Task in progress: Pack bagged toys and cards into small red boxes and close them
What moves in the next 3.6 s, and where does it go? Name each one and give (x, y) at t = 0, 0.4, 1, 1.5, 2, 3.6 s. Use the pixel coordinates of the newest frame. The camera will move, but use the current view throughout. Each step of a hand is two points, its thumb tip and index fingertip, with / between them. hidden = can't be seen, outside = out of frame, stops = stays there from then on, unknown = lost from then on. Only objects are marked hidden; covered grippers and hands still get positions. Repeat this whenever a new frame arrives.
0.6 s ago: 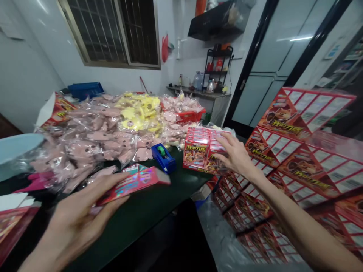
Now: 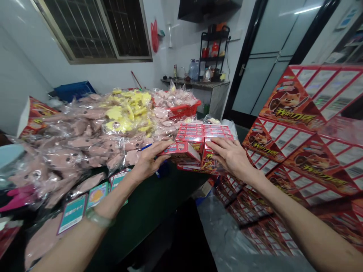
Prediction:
small red box: (179, 151) (177, 154) (183, 143) (188, 139) (193, 143) hidden
large red display carton of small boxes: (205, 147) (205, 147) (205, 147) (205, 147) (203, 145) (154, 227)
left hand: (170, 155)/(174, 143) (167, 157)/(170, 147) (173, 147)/(181, 135) (180, 144)/(190, 136) (187, 149)/(193, 139) outside/(128, 248)

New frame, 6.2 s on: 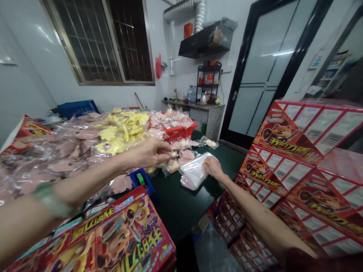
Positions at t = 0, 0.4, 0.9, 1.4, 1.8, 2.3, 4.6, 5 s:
single clear plastic bag: hidden hidden hidden hidden (222, 173) (222, 174) (181, 90) (142, 159)
stack of clear plastic bags: (195, 172) (196, 175) (205, 179) (211, 179) (211, 180) (211, 183) (199, 180) (200, 180)
left hand: (166, 156)/(167, 159) (199, 171)/(200, 161) (211, 182)/(209, 167) (209, 176)/(208, 170) (219, 189)/(215, 161) (219, 191)/(216, 164) (137, 86)/(144, 94) (110, 137)/(107, 147)
right hand: (201, 163)/(202, 159) (206, 163)/(208, 166) (215, 161)/(219, 167) (232, 172)/(235, 181) (230, 168)/(232, 175) (237, 162)/(232, 167) (219, 179)/(221, 183) (210, 178)/(215, 178)

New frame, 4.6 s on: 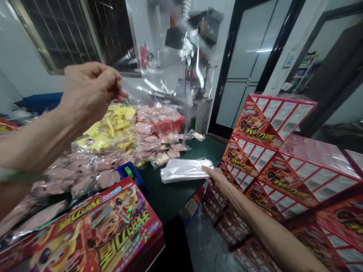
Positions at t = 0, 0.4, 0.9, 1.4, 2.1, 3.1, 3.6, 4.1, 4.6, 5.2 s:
single clear plastic bag: (162, 83) (127, 151) (96, 138) hidden hidden outside hidden hidden hidden outside
left hand: (116, 77)/(124, 86) (90, 130)/(88, 139) (43, 95)/(44, 126) unknown
right hand: (203, 168)/(205, 171) (195, 167)/(200, 167) (130, 124)/(162, 62) unknown

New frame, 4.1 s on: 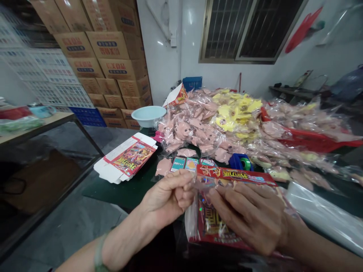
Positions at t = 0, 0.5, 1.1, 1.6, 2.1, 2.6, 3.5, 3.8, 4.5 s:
single clear plastic bag: (221, 219) (225, 214) (222, 204) (230, 199) (224, 198) (219, 199) (219, 205) (220, 209) (218, 210)
left hand: (195, 176)/(184, 181) (198, 172)/(218, 198) (207, 167)/(207, 160) (201, 154)/(200, 170) (205, 157)/(201, 176) (203, 154)/(201, 165) (207, 165)/(213, 179) (206, 167)/(206, 182) (208, 171)/(207, 180)
right hand: (223, 206)/(210, 196) (223, 198)/(214, 188) (222, 162)/(227, 180) (228, 159)/(225, 164) (210, 158)/(216, 168) (202, 165)/(205, 170) (216, 177)/(210, 171) (215, 177)/(211, 175) (214, 179)/(209, 176)

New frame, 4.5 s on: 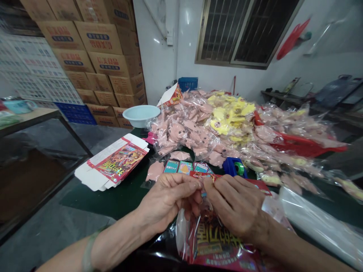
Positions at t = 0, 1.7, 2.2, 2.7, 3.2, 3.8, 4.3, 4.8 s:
single clear plastic bag: (213, 230) (240, 230) (246, 239) (243, 243) (245, 247) (239, 231) (237, 217) (236, 213)
left hand: (202, 183)/(201, 193) (201, 169)/(200, 172) (207, 174)/(206, 171) (198, 168)/(197, 166) (218, 186)/(207, 178) (209, 177)/(199, 178) (206, 171)/(197, 176) (200, 169)/(191, 175)

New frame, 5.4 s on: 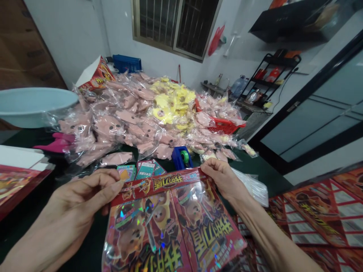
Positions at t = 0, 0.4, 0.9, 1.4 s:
single clear plastic bag: (173, 224) (174, 225) (179, 238) (180, 228)
left hand: (125, 187)/(115, 196) (126, 185)/(117, 196) (135, 182)/(117, 205) (126, 183)/(109, 200)

